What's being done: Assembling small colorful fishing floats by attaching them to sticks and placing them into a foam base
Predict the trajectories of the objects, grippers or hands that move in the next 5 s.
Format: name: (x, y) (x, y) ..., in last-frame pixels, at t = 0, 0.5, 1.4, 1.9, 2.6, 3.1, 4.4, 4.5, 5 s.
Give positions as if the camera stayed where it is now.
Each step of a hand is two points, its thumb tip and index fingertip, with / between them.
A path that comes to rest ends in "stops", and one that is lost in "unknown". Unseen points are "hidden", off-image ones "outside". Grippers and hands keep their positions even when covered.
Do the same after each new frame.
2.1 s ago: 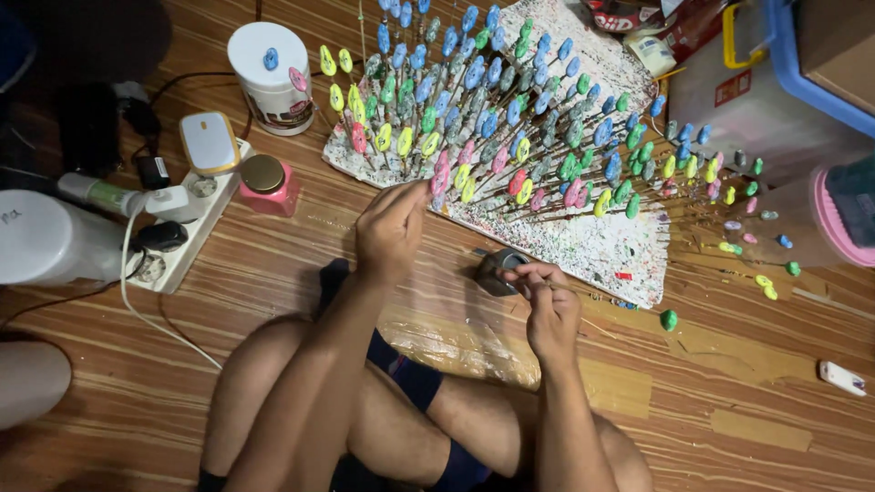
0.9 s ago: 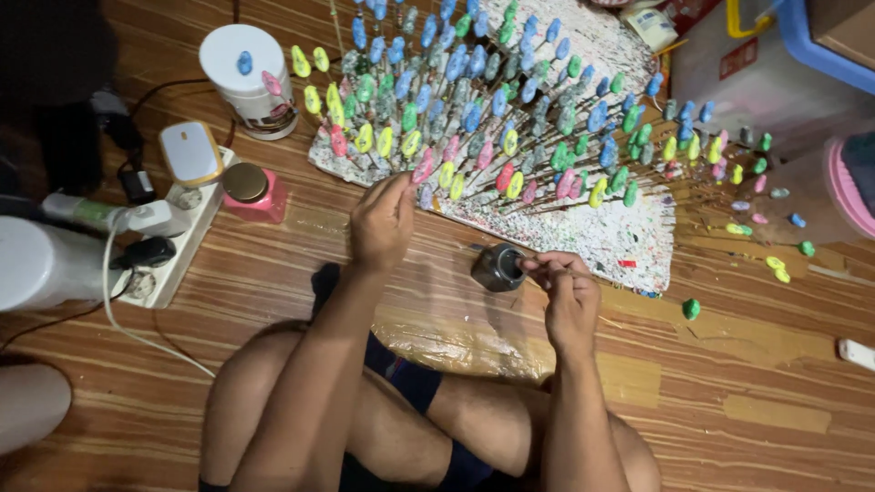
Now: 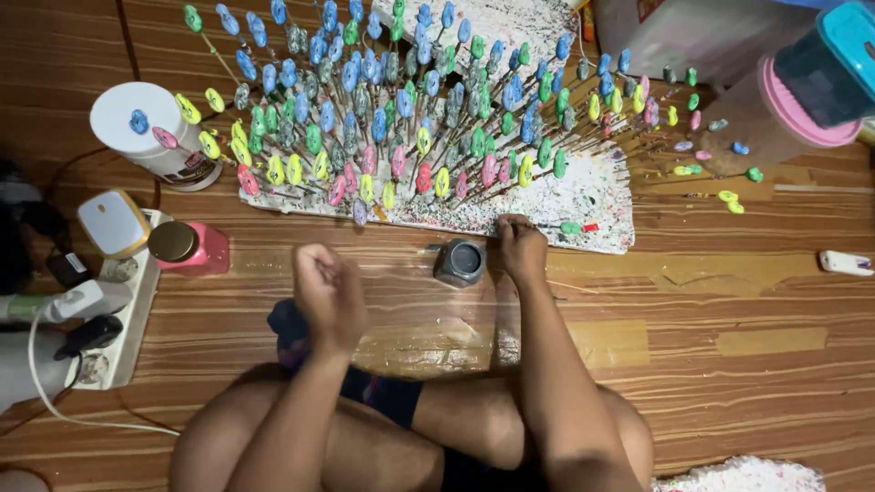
beaded stick with green float tip: (570, 228) (587, 233) (587, 233) (587, 233) (587, 233) (587, 233) (587, 233) (587, 233) (620, 240)
lavender float on a stick: hidden hidden outside outside outside outside (495, 282) stops
left hand: (346, 255)/(333, 259) (418, 284)/(412, 280) (744, 476)/(766, 463) outside/(758, 487) (731, 463)/(747, 448) (571, 361)/(582, 343) (469, 308)/(472, 297) (466, 308)/(470, 298) (465, 302)/(471, 291)
right hand: (502, 224)/(502, 229) (515, 246)/(520, 239) outside outside outside (743, 421)/(715, 411) (523, 281)/(526, 278) (518, 259)/(524, 260) (538, 236)/(527, 236)

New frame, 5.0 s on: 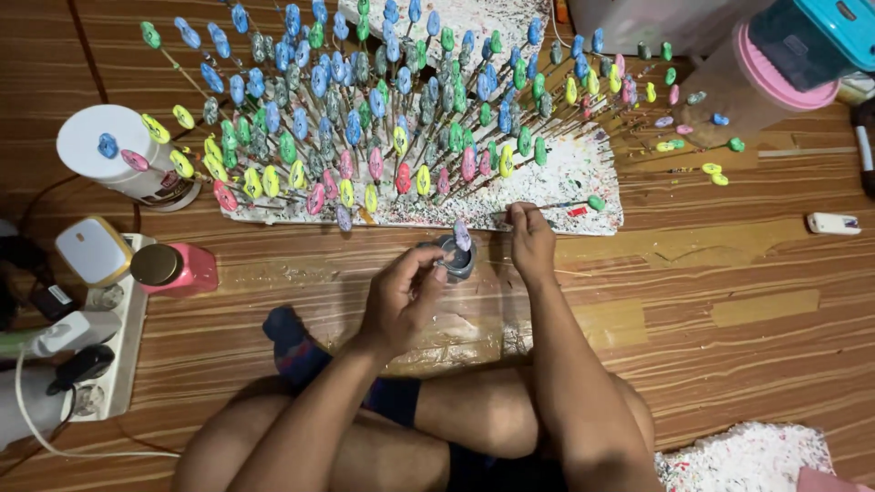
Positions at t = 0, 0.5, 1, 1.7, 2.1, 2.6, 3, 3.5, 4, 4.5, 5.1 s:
beaded stick with green float tip: (595, 204) (629, 262) (581, 250) (568, 244) (580, 246) (667, 284) (671, 328) (661, 333) (652, 338) (652, 341) (653, 265)
lavender float on a stick: (462, 236) (443, 241) (428, 240) (423, 238) (427, 244) (427, 267) (431, 283) (426, 286) (420, 288) (418, 286) (414, 256)
left hand: (442, 272)/(448, 261) (428, 260)/(443, 248) (425, 260)/(441, 252) (425, 257)/(441, 262) (429, 264)/(443, 266) (434, 274)/(452, 274) (443, 284)/(459, 285) (443, 282)/(457, 284) (439, 280)/(454, 283) (439, 279)/(454, 284) (424, 261)/(437, 261)
right hand: (517, 209)/(506, 211) (518, 259)/(507, 260) (488, 249)/(480, 247) (482, 248)/(478, 256) (487, 252)/(479, 253) (553, 266)/(531, 259) (517, 284)/(509, 274) (513, 282)/(504, 273) (508, 282)/(501, 272) (504, 283)/(497, 277) (561, 215)/(550, 216)

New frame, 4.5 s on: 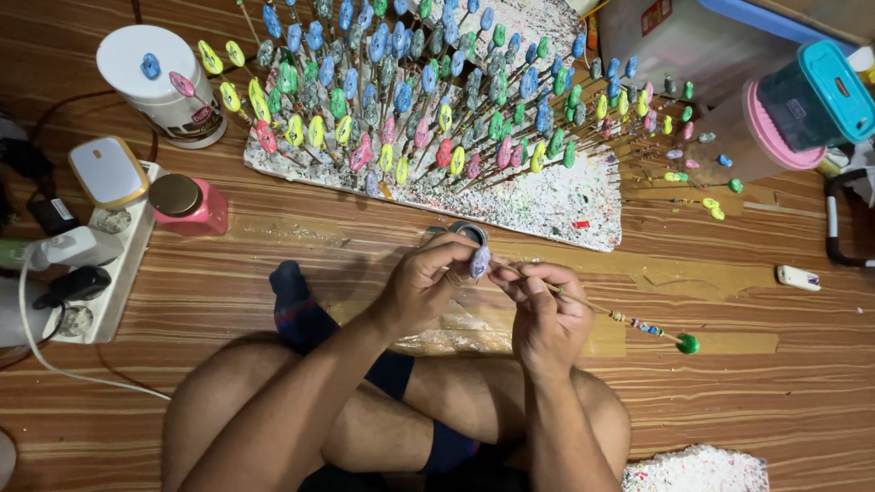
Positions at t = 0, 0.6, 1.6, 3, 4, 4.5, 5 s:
beaded stick with green float tip: (688, 344) (665, 284) (609, 267) (601, 254) (601, 246) (675, 260) (678, 264)
lavender float on a stick: (480, 261) (470, 234) (472, 225) (469, 212) (472, 212) (477, 237) (474, 247)
left hand: (477, 264)/(488, 270) (461, 245)/(471, 247) (467, 236)/(478, 238) (463, 225)/(475, 228) (465, 228)/(474, 237) (464, 235)/(482, 233) (475, 243)/(491, 248)
right hand: (535, 277)/(528, 271) (580, 226)/(569, 226) (533, 235)/(527, 238) (507, 246)/(502, 243) (500, 244)/(496, 246) (567, 248)/(547, 239) (530, 262)/(524, 259)

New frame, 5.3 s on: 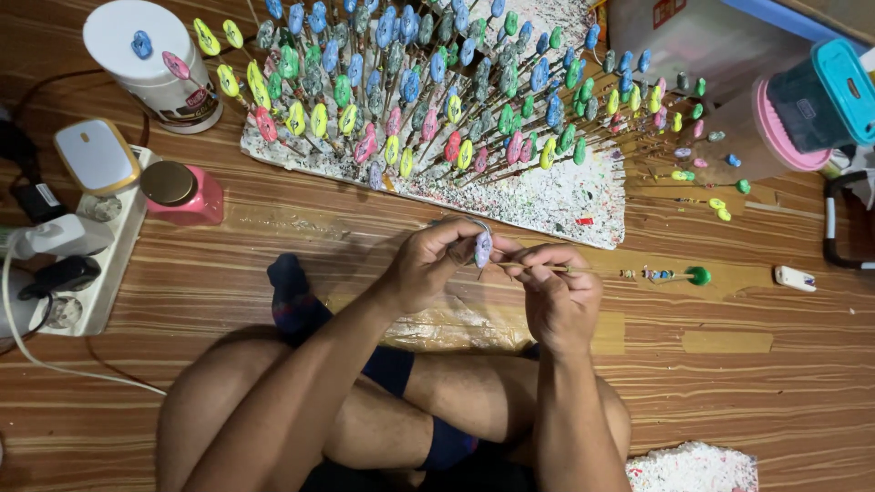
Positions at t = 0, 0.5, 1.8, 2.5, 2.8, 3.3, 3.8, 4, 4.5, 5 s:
beaded stick with green float tip: (700, 276) (699, 275) (641, 235) (572, 217) (568, 211) (584, 219) stops
lavender float on a stick: (483, 249) (482, 248) (470, 208) (481, 206) (485, 212) (522, 251) (610, 292) (660, 265) (697, 242) (676, 164)
left hand: (489, 247)/(504, 253) (477, 241)/(493, 254) (454, 219)/(468, 220) (472, 224)/(481, 218) (479, 230)/(486, 222) (514, 271)/(519, 263) (613, 322)/(617, 309) (609, 281)/(614, 264) (573, 222)/(563, 191) (574, 226)/(565, 198)
right hand: (537, 265)/(530, 263) (533, 267)/(530, 264) (546, 214)/(541, 217) (511, 212)/(510, 214) (505, 208)/(509, 211) (534, 282)/(537, 267) (589, 324)/(593, 314) (625, 301)/(631, 293) (655, 257)/(658, 253) (636, 173)/(635, 172)

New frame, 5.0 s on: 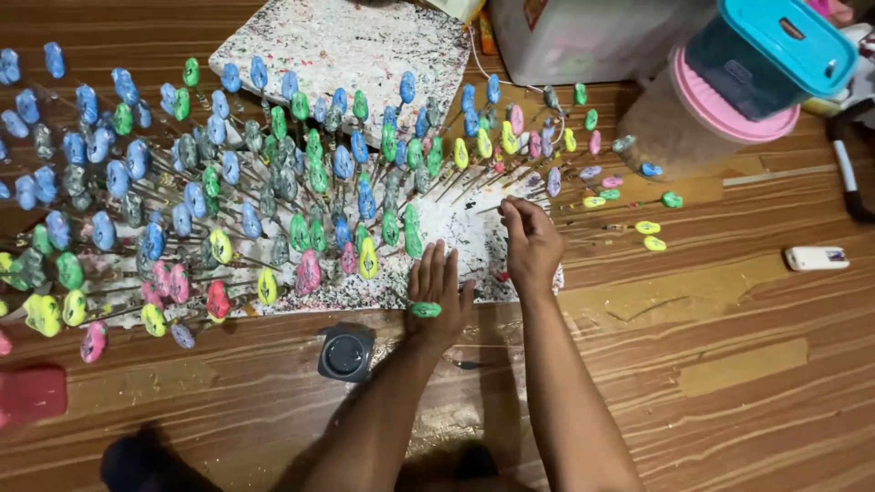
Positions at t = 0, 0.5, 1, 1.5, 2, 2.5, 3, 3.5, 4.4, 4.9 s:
lavender float on a stick: (554, 180) (534, 170) (512, 166) (512, 158) (517, 157) hidden hidden hidden hidden hidden
left hand: (472, 278)/(452, 250) (471, 275)/(452, 246) (469, 274)/(451, 246) (469, 272)/(450, 246) (471, 272)/(452, 244) (505, 318)/(497, 287) outside/(668, 481) outside outside/(572, 490) (278, 484)/(288, 452)
right hand: (508, 206)/(509, 205) (491, 194)/(492, 192) (479, 192)/(478, 189) (477, 190)/(477, 187) (507, 238)/(510, 229) (583, 376)/(590, 363) outside outside outside outside

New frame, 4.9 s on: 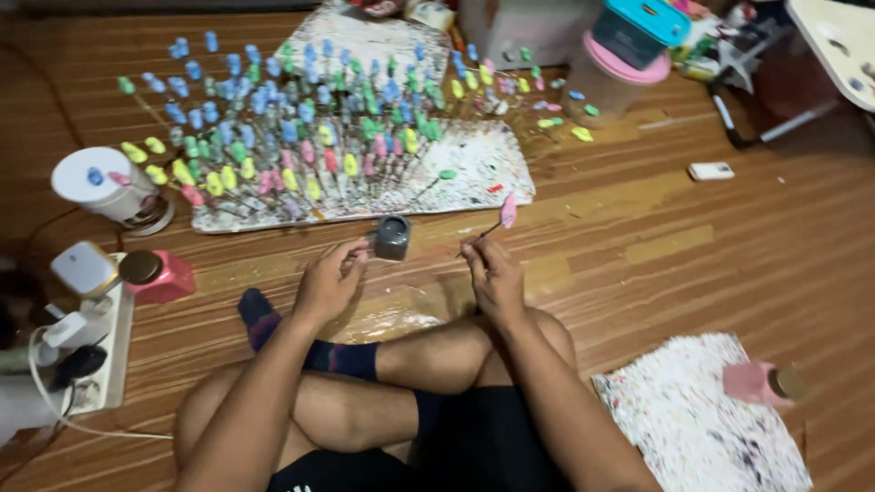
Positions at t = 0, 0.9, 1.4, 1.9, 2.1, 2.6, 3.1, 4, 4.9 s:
pink float on a stick: (509, 210) (304, 146) (300, 141) (305, 143) (309, 146) (308, 146) (313, 147) stops
left hand: (363, 263)/(367, 247) (340, 224)/(347, 215) (338, 221)/(346, 215) (339, 221)/(347, 215) (341, 222)/(349, 216) (340, 221)/(349, 213) (343, 222)/(351, 215) stops
right hand: (462, 248)/(465, 250) (412, 233)/(416, 218) (367, 246)/(377, 210) (377, 246)/(388, 210) (375, 246)/(386, 211) (382, 246)/(393, 213) stops

